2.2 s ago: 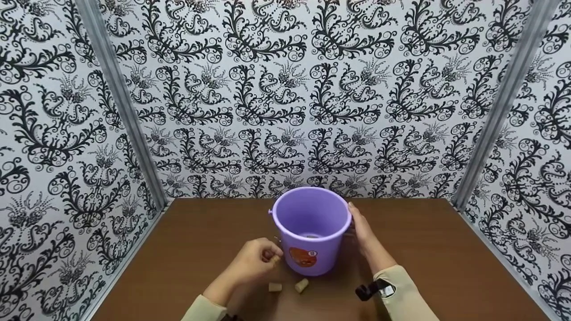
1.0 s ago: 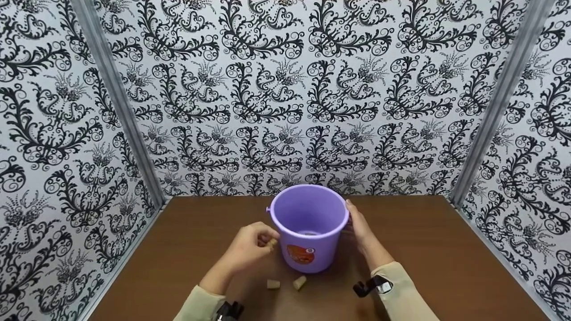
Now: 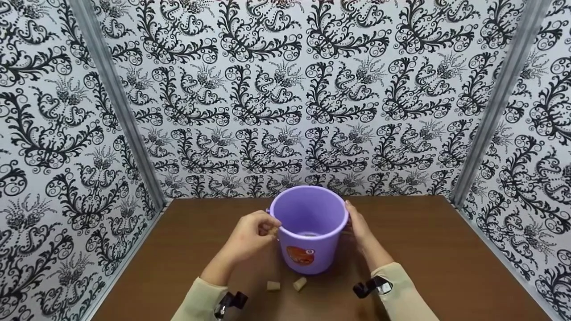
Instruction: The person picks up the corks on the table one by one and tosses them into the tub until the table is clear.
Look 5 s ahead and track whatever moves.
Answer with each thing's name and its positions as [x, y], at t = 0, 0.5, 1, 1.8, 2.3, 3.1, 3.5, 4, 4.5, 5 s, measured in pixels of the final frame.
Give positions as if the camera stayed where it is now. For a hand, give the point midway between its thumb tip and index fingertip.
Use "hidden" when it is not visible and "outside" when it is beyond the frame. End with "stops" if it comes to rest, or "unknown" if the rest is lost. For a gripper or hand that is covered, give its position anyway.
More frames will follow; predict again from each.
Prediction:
tan cork: [273, 230] [277, 227] [282, 221] [291, 215] [296, 209] [306, 199] [308, 196] [302, 196] [306, 198] hidden
left hand: [279, 235] [281, 231] [287, 224] [294, 218] [300, 213] [309, 204] [309, 201] [305, 200] [310, 201] [313, 204]

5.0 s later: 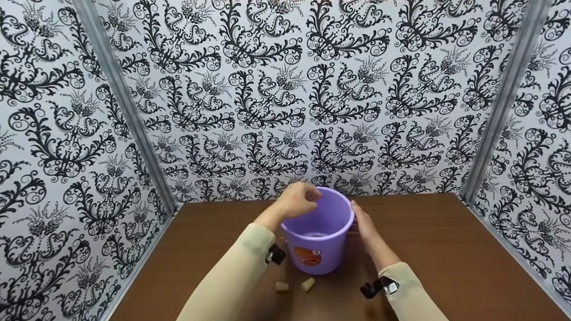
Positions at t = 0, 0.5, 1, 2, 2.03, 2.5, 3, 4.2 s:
left hand: [319, 205] [318, 207] [305, 214] [284, 252] [284, 253] [283, 256] [284, 261] [289, 276]

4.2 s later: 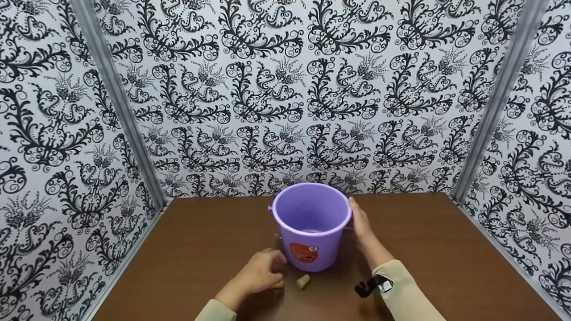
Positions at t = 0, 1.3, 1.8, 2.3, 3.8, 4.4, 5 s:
tan cork: [277, 284] [277, 284] [277, 282] [279, 283] [278, 276] [283, 269] [288, 260]
left hand: [284, 273] [285, 284] [284, 285] [284, 286] [281, 279] [287, 272] [293, 263]

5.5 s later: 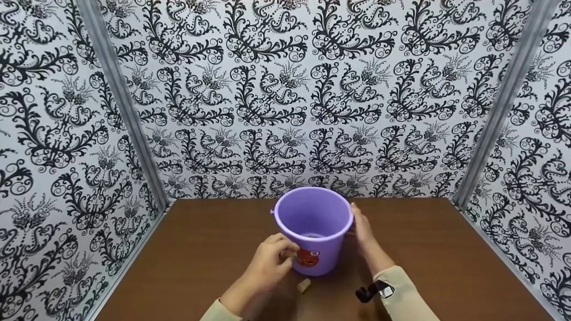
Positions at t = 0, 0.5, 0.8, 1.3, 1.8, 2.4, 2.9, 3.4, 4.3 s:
tan cork: [290, 254] [290, 246] [289, 241] [285, 236] [288, 224] [290, 212] [294, 205] [304, 203] hidden
left hand: [295, 257] [296, 249] [295, 245] [291, 240] [296, 228] [298, 216] [301, 210] [311, 209] [310, 210]

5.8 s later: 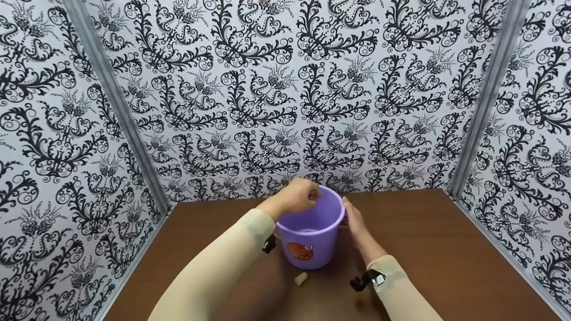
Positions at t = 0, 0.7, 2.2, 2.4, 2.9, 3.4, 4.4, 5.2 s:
left hand: [318, 203] [310, 207] [292, 246] [295, 250] [298, 256] [302, 260] [304, 269] [305, 274]

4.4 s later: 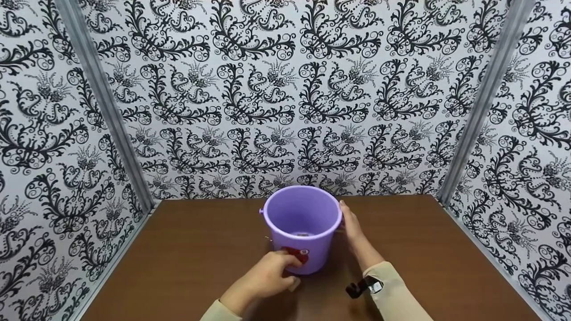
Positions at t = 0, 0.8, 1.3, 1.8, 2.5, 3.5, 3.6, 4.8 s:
left hand: [299, 275] [299, 279] [297, 290] [297, 294] [298, 297] [297, 300] [296, 299] [300, 286]

